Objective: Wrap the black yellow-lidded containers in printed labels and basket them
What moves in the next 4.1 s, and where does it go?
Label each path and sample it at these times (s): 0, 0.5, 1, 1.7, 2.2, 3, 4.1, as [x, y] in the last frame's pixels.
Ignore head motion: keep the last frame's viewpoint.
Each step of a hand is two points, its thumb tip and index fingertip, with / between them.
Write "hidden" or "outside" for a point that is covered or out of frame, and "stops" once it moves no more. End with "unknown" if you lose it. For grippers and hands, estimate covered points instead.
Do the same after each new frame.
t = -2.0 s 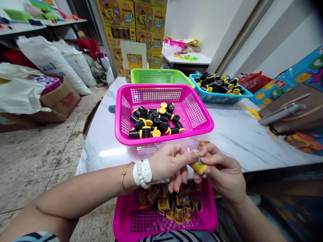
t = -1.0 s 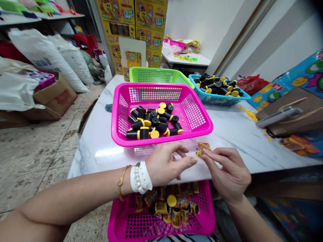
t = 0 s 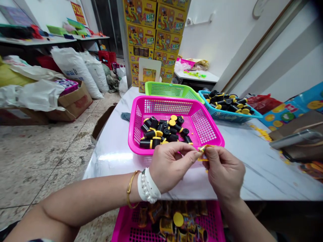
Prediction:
yellow printed label sleeve: [203, 152] [195, 143] [190, 142] [186, 135] [185, 130] [182, 131] [182, 133]
black container with yellow lid: hidden hidden [186, 130] [203, 131] [195, 127] [194, 133] [194, 136]
left hand: [201, 153]/[199, 156] [193, 144]/[189, 149] [186, 140]/[180, 137] [180, 133]/[179, 133] [185, 133]/[185, 134] [180, 127]/[178, 132] [180, 130]/[180, 135]
right hand: [206, 148]/[204, 155] [199, 132]/[197, 146] [184, 134]/[189, 130] [203, 134]/[197, 125] [187, 133]/[186, 137] [190, 135]/[192, 130] [190, 138]/[194, 133]

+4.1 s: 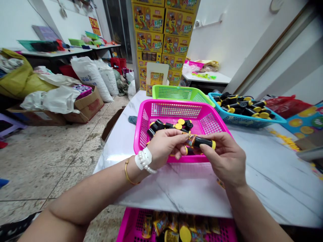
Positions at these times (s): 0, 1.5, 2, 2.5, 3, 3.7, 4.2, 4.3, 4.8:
yellow printed label sleeve: [190, 141] [186, 144] [188, 146] [188, 143] [193, 146] [193, 146] [194, 149] [193, 147] [192, 151]
black container with yellow lid: [204, 143] [202, 147] [192, 148] [192, 144] [195, 146] [196, 148] [195, 151] [194, 149] [193, 152]
left hand: [189, 135]/[189, 141] [198, 151]/[198, 140] [202, 159]/[198, 146] [200, 150]/[196, 143] [201, 151]/[202, 146] [208, 150]/[195, 151] [206, 143]/[192, 152] [206, 141]/[192, 151] [205, 140]/[189, 152]
right hand: [200, 145]/[204, 139] [200, 152]/[204, 139] [196, 156]/[201, 143] [195, 155]/[203, 139] [196, 156]/[203, 145] [200, 153]/[200, 146] [200, 156]/[203, 150] [198, 156]/[200, 147] [197, 156]/[199, 150]

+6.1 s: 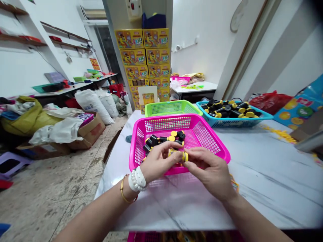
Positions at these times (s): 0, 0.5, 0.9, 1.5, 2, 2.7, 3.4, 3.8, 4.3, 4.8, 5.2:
yellow printed label sleeve: [177, 155] [178, 155] [182, 159] [179, 156] [179, 155] [182, 160] [182, 158] [184, 151] [183, 154] [179, 155] [179, 153]
black container with yellow lid: [179, 155] [181, 156] [184, 159] [181, 156] [182, 156] [184, 161] [184, 157] [186, 152] [186, 155] stops
left hand: [185, 155]/[185, 151] [187, 156]/[184, 153] [188, 164]/[188, 155] [183, 157]/[182, 153] [183, 159]/[181, 152] [184, 164]/[190, 155] [185, 164]/[186, 154] [185, 157]/[179, 148] [179, 152]/[175, 160] [177, 148]/[172, 157] [179, 153]/[177, 152]

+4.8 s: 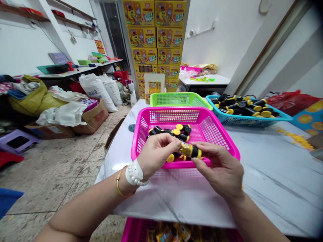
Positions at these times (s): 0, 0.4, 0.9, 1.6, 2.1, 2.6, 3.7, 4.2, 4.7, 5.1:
yellow printed label sleeve: [186, 149] [185, 147] [180, 139] [183, 147] [193, 160] [192, 155] [189, 153] [183, 141] [183, 143] [184, 146]
black container with yellow lid: [193, 151] [194, 151] [199, 149] [204, 172] [200, 170] [197, 167] [191, 163] [201, 145] [196, 150] [198, 150]
left hand: [185, 142]/[177, 151] [187, 148]/[184, 146] [178, 140]/[171, 147] [180, 148]/[179, 152] [192, 168]/[189, 170] [196, 158]/[186, 161] [188, 155]/[187, 156] [184, 140]/[176, 144] [185, 141]/[181, 146] [187, 142]/[185, 148]
right hand: [193, 159]/[197, 147] [194, 158]/[199, 147] [203, 151]/[206, 145] [200, 157]/[194, 145] [199, 158]/[196, 162] [197, 157]/[194, 160] [195, 157]/[192, 149] [204, 151]/[207, 138] [198, 157]/[201, 144] [196, 157]/[201, 146]

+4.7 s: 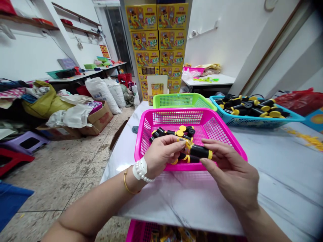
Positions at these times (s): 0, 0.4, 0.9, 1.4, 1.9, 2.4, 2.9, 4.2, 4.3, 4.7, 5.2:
yellow printed label sleeve: [186, 145] [188, 148] [188, 146] [188, 144] [188, 146] [188, 150] [188, 147] [193, 154] [187, 153] stops
black container with yellow lid: [200, 152] [202, 153] [206, 150] [204, 149] [203, 151] [203, 158] [207, 155] [202, 158] [198, 158] [191, 155] [191, 155]
left hand: [189, 143]/[184, 148] [191, 144]/[189, 150] [187, 141]/[188, 147] [186, 138]/[184, 144] [193, 146]/[188, 151] [192, 146]/[191, 155] [190, 146]/[184, 151] [194, 151]/[185, 141] [198, 160]/[191, 146] [198, 163]/[196, 152] [195, 158]/[194, 154]
right hand: [202, 159]/[206, 146] [201, 159]/[205, 148] [206, 158]/[211, 146] [206, 153]/[206, 145] [205, 155]/[207, 149] [199, 162]/[205, 153] [203, 160]/[209, 150] [200, 162]/[202, 152] [199, 164]/[200, 151] [197, 164]/[198, 150] [197, 164]/[198, 150]

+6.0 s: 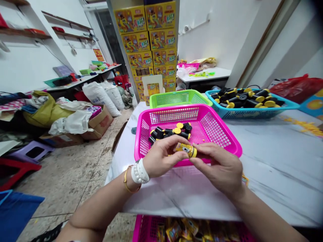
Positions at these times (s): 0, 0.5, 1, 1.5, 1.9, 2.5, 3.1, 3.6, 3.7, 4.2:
yellow printed label sleeve: [184, 150] [183, 147] [180, 145] [182, 149] [181, 153] [185, 153] [188, 155] [188, 160] [187, 162] [189, 156]
black container with yellow lid: [187, 151] [186, 147] [183, 146] [184, 149] [184, 153] [187, 154] [190, 157] [191, 163] [190, 164] [191, 159]
left hand: [190, 152]/[190, 146] [191, 152]/[188, 137] unknown
right hand: [191, 157]/[192, 148] [191, 153]/[192, 143] [190, 153]/[190, 139] [193, 155]/[192, 147] [192, 160]/[188, 152] [191, 162]/[190, 148] [196, 161]/[194, 154] [198, 166]/[197, 161] [198, 169]/[199, 166] [197, 161]/[196, 153]

